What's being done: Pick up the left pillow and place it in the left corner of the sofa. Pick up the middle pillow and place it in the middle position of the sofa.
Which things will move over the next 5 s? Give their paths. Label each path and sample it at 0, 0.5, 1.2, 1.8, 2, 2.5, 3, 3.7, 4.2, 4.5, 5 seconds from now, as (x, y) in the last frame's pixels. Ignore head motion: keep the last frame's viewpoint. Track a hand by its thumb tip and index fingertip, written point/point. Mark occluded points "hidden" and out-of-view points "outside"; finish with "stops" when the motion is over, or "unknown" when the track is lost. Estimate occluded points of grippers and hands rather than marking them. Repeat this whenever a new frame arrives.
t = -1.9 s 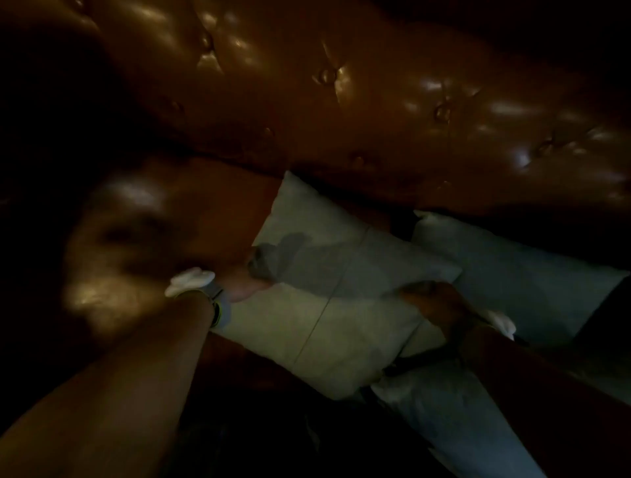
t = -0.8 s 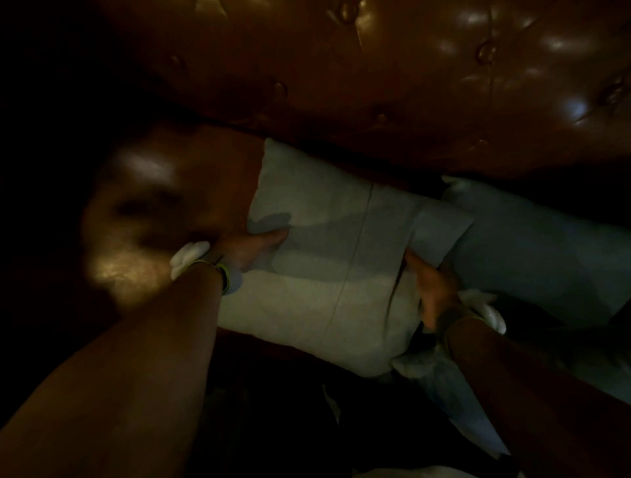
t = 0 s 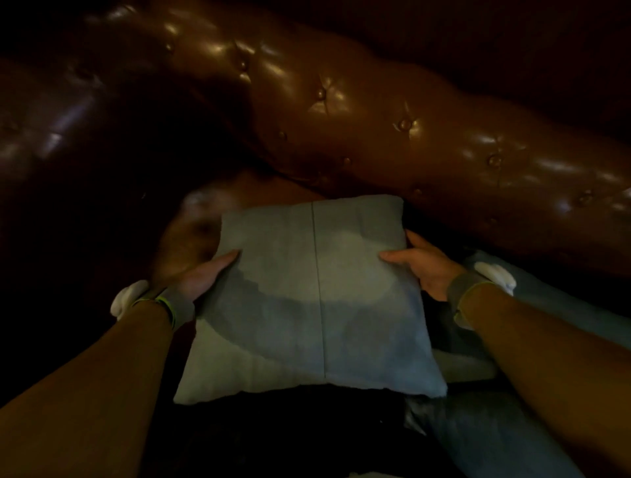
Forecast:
gray-blue square pillow: (315, 298) (307, 287) (301, 265) (254, 244) (202, 234) (155, 214) (159, 212) (137, 178) stops
right hand: (377, 253)/(389, 232) (351, 239)/(355, 239) (345, 255)/(327, 213) (230, 187)/(225, 179) (152, 169)/(155, 168) (63, 148)/(31, 120) (68, 150)/(38, 108) (245, 174)/(257, 168) (435, 287)/(439, 277) (541, 362)/(542, 340) outside

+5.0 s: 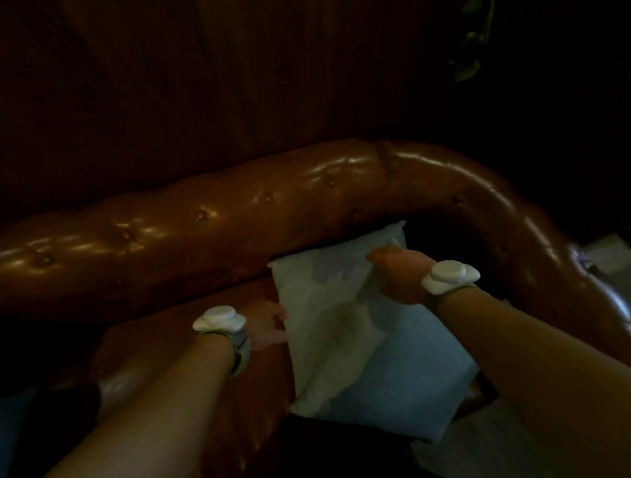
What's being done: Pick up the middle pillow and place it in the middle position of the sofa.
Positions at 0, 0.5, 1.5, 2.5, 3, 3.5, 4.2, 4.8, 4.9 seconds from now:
gray-blue square pillow: (394, 370) (394, 370) (385, 371) (246, 336) (187, 372) (204, 364) (206, 363) (212, 303) (212, 303)
left hand: (297, 333)/(290, 314) (394, 299)/(380, 270) (392, 306)/(379, 289) (97, 331)/(75, 325) (12, 406)/(4, 391) (48, 392)/(56, 356) (76, 363)/(88, 333) (104, 298)/(107, 259) (103, 296)/(106, 260)
right hand: (383, 280)/(373, 251) (455, 306)/(440, 258) (443, 334)/(434, 317) (200, 313)/(195, 301) (115, 372)/(119, 365) (178, 374)/(160, 319) (159, 327)/(159, 326) (180, 275)/(184, 250) (179, 274)/(184, 248)

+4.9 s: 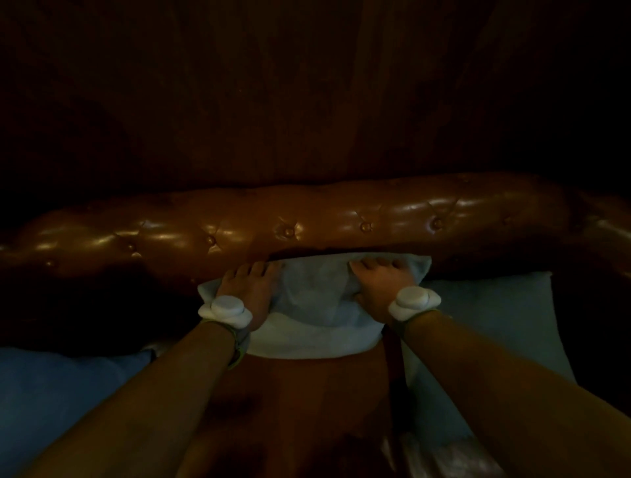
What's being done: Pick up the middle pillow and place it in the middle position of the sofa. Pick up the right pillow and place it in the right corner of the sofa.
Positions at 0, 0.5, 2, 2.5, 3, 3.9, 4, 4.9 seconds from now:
gray-blue square pillow: (315, 307) (313, 303) (255, 317) (255, 317) (255, 317) (255, 317) (255, 317) hidden
gray-blue square pillow: (488, 345) (488, 345) (488, 345) (476, 349) (472, 347) (584, 357) (616, 354) outside
left hand: (272, 297)/(275, 258) (294, 308)/(296, 256) (439, 325)/(411, 314) unknown
right hand: (353, 292)/(353, 262) (390, 291)/(388, 257) (530, 323)/(541, 312) (516, 313)/(529, 307) (512, 315)/(519, 308) outside outside outside

